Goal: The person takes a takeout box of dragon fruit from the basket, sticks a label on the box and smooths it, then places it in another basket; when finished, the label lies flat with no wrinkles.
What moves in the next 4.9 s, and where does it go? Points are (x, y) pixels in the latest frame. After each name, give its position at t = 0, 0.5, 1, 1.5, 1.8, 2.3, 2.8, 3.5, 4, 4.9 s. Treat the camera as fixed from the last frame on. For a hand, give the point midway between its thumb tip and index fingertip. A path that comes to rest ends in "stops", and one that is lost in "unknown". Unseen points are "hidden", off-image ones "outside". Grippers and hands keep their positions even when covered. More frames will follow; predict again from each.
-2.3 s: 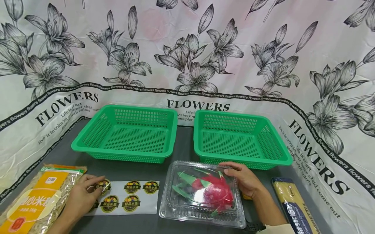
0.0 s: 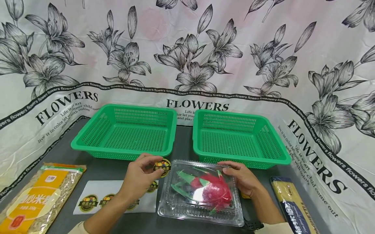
round black and gold label: (162, 168) (179, 171) (193, 173) (197, 175) (199, 177) (200, 178) stops
left hand: (167, 164) (184, 168) (197, 168) (205, 173) (206, 174) (207, 175) (207, 176) (208, 177) (207, 171) (197, 170)

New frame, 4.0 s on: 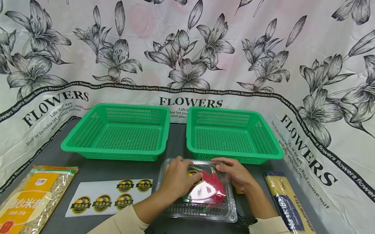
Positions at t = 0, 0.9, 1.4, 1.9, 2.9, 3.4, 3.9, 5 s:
left hand: (201, 169) (191, 168) (193, 172) (199, 167) (194, 164) (189, 162) (180, 157) (149, 146)

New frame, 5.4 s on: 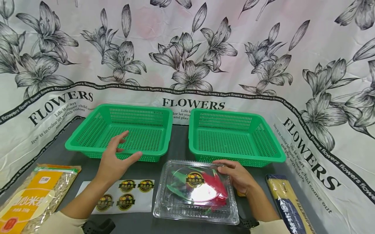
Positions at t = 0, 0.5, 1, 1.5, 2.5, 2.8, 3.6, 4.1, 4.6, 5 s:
left hand: (138, 141) (123, 137) (112, 135) (101, 132) (84, 132) (85, 133) (87, 136) stops

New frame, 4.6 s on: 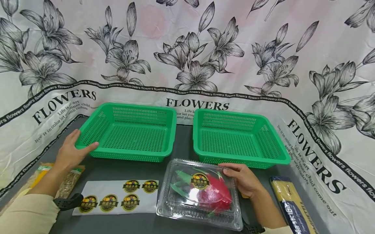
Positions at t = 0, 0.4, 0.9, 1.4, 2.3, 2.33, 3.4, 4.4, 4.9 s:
round black and gold label: (200, 181) (202, 178) (207, 171) (209, 159) (192, 129) (190, 127) (160, 111) (137, 112) (128, 116)
clear takeout box of dragon fruit: (200, 192) (201, 191) (206, 185) (208, 174) (191, 144) (190, 143) (159, 125) (137, 123) (128, 125)
right hand: (223, 167) (225, 166) (233, 159) (237, 149) (221, 118) (220, 117) (188, 104) (164, 105) (154, 108)

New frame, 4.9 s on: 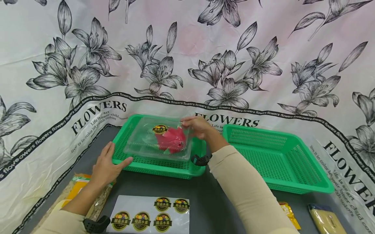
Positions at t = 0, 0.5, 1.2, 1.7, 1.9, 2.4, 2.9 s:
round black and gold label: (160, 129) (154, 134) (150, 139) stops
clear takeout box of dragon fruit: (160, 138) (155, 143) (150, 147) stops
right hand: (184, 122) (178, 126) (173, 131) (173, 133) (173, 134) (178, 134) (182, 133)

